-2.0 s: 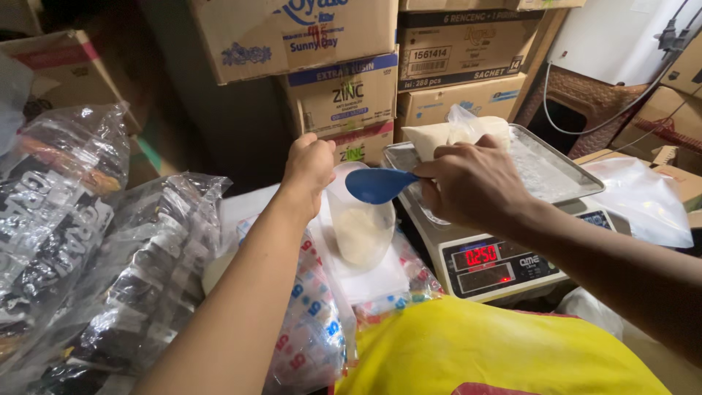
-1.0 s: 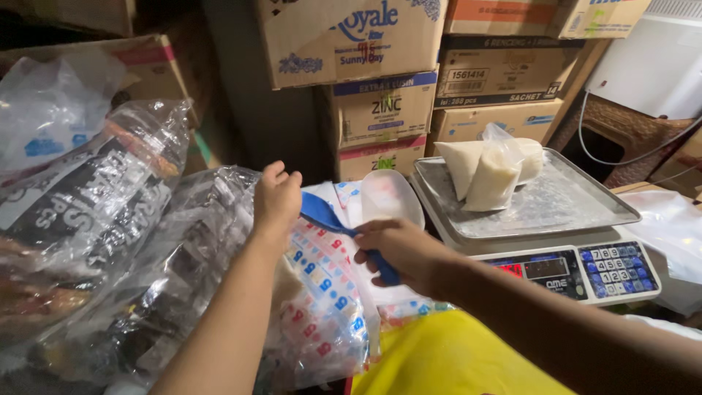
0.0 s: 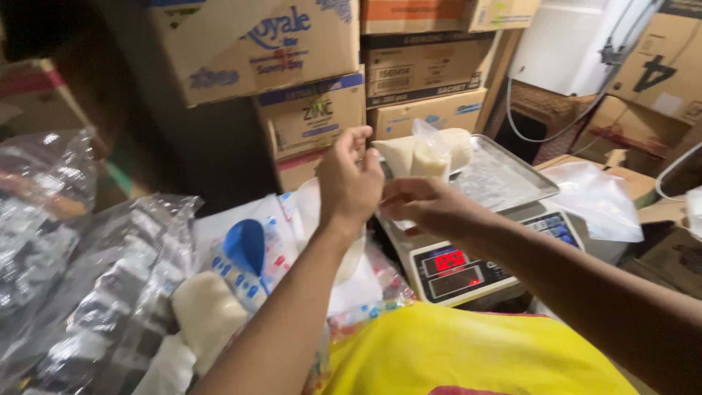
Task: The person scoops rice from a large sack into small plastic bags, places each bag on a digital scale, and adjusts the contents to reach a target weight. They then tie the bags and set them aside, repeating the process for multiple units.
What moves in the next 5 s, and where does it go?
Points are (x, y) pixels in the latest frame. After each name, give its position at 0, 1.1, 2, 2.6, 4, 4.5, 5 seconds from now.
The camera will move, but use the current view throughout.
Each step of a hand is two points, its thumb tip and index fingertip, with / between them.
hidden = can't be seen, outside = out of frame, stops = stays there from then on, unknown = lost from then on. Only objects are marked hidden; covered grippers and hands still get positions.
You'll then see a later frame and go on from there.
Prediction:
small bag of rice: (430, 156) (430, 180) (435, 276) (410, 287) (414, 277) (431, 268) (419, 283)
left hand: (372, 147)/(367, 128) (429, 147)/(421, 148) (440, 204)/(433, 214) (388, 220)/(391, 223) (457, 298)/(449, 269) (448, 259)/(437, 253) (454, 288)/(442, 283)
right hand: (388, 211)/(377, 203) (429, 152)/(431, 154) (476, 228)/(472, 225) (456, 242)/(453, 240) (425, 240)/(406, 240) (439, 234)/(422, 246) (426, 268)/(419, 302)

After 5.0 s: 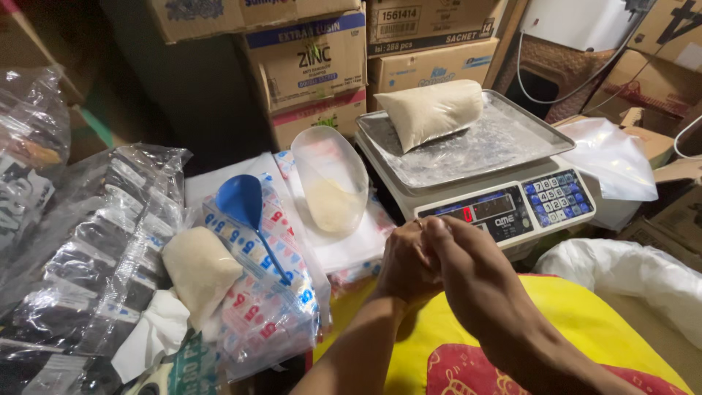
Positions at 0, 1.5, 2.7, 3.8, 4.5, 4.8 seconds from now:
small bag of rice: (426, 236) (447, 280) (485, 232) (470, 249) (439, 267) (425, 275)
left hand: (458, 247)/(445, 242) (478, 235)/(483, 240) (453, 218)/(456, 222) (452, 214)/(456, 213) (434, 223)/(433, 220) (414, 205)/(409, 197)
right hand: (431, 225)/(423, 259) (499, 232)/(490, 220) (460, 242)/(451, 238) (475, 198)/(451, 207) (438, 228)/(440, 219) (431, 223)/(435, 216)

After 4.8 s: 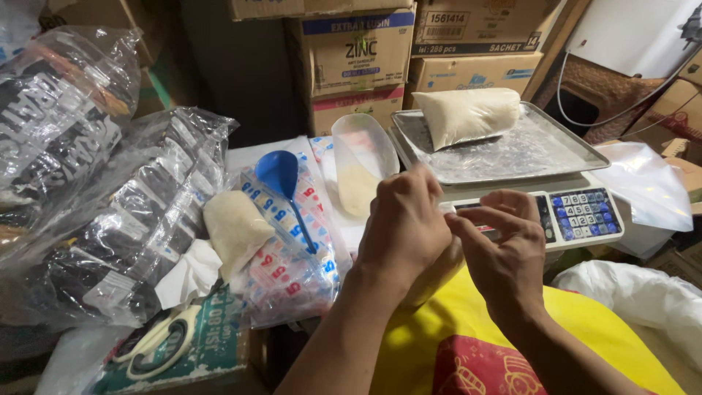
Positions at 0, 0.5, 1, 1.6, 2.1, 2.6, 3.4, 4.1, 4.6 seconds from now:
small bag of rice: (439, 269) (433, 263) (429, 264) (424, 268) (424, 265) (424, 262) (505, 260) (589, 318) (435, 231)
left hand: (437, 199)/(433, 191) (434, 211)/(417, 190) (439, 213)/(431, 213) (446, 201)/(436, 202) (432, 210)/(439, 194) (422, 216)/(436, 208) (500, 183)/(519, 197) (605, 228)/(623, 246) (390, 163)/(384, 156)
right hand: (450, 221)/(455, 214) (461, 222)/(449, 215) (453, 226)/(448, 210) (445, 223)/(446, 214) (439, 201)/(441, 212) (447, 187)/(438, 209) (558, 242)/(532, 233) (609, 316)/(566, 305) (445, 225)/(422, 224)

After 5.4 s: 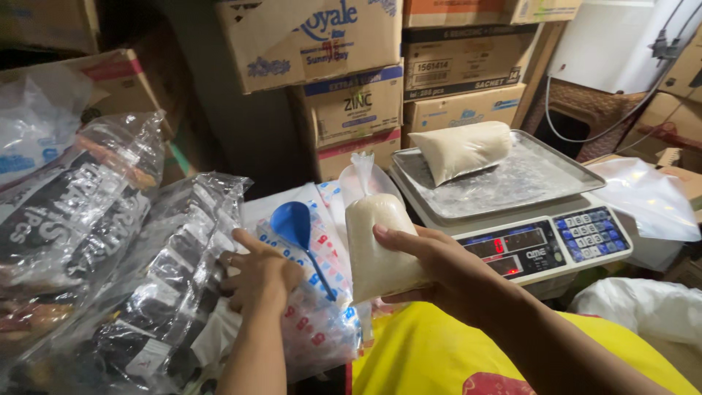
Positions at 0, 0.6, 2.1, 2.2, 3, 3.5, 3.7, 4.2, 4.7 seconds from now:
small bag of rice: (381, 246) (435, 255) outside outside outside hidden hidden hidden hidden
small bag of rice: (244, 269) (276, 215) outside outside hidden hidden hidden hidden hidden
left hand: (296, 272)/(231, 232) (302, 237)/(246, 201) outside outside outside outside outside outside outside
right hand: (384, 227)/(376, 246) (445, 241)/(423, 252) outside outside outside unknown

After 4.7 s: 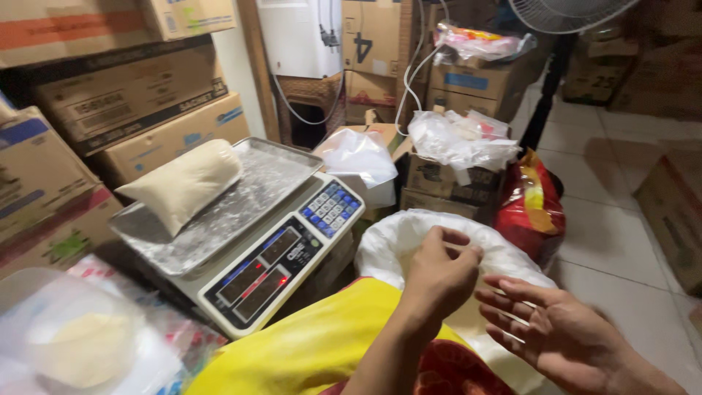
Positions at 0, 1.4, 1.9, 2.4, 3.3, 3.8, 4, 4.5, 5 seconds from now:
translucent plastic scoop: (71, 335) (71, 335) (71, 335) (71, 335) (117, 285) (56, 331) stops
empty clear plastic bag: hidden hidden hidden (212, 331) (192, 353) (211, 339) (212, 326) (220, 306) (215, 319)
left hand: (477, 248)/(461, 243) (206, 391)/(183, 378) (193, 368)/(188, 355) (210, 380)/(206, 367) (210, 349)/(200, 351) (208, 330)/(209, 325) (217, 322)/(226, 317) (157, 310)/(159, 319) (179, 325)/(176, 317)
right hand: (508, 282)/(485, 284) (226, 320)/(216, 324) (245, 312)/(234, 311) (181, 316)/(170, 282) (170, 278)/(172, 273) (184, 324)/(214, 329) (210, 302)/(221, 319) (243, 270)/(245, 276) (231, 328)/(214, 303)

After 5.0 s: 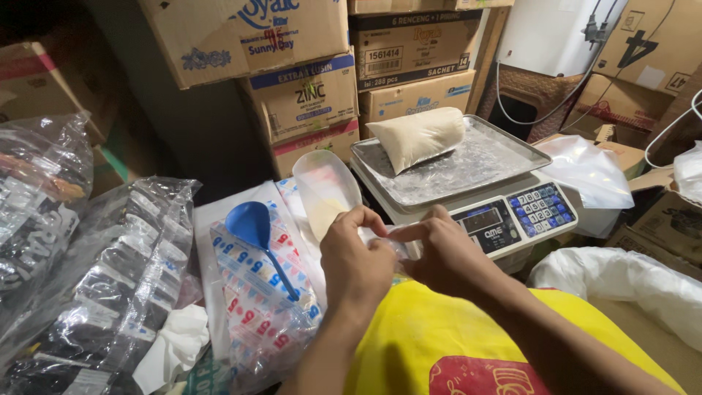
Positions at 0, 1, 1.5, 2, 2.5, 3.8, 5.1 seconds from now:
translucent plastic scoop: (326, 192) (342, 195) (370, 196) (596, 243) (616, 360) (587, 355) (655, 350)
empty clear plastic bag: (393, 248) (346, 257) (379, 267) (555, 266) (570, 301) (573, 293) (594, 281)
left hand: (376, 237)/(377, 230) (318, 240)/(334, 224) (357, 231)/(380, 215) (525, 233)/(565, 226) (547, 247)/(577, 239) (546, 255)/(571, 250) (592, 253)/(601, 242)
right hand: (394, 263)/(389, 237) (360, 210)/(366, 221) (405, 266)/(400, 236) (611, 248)/(607, 254) (618, 365)/outside (568, 391)/(580, 352) (692, 380)/(680, 376)

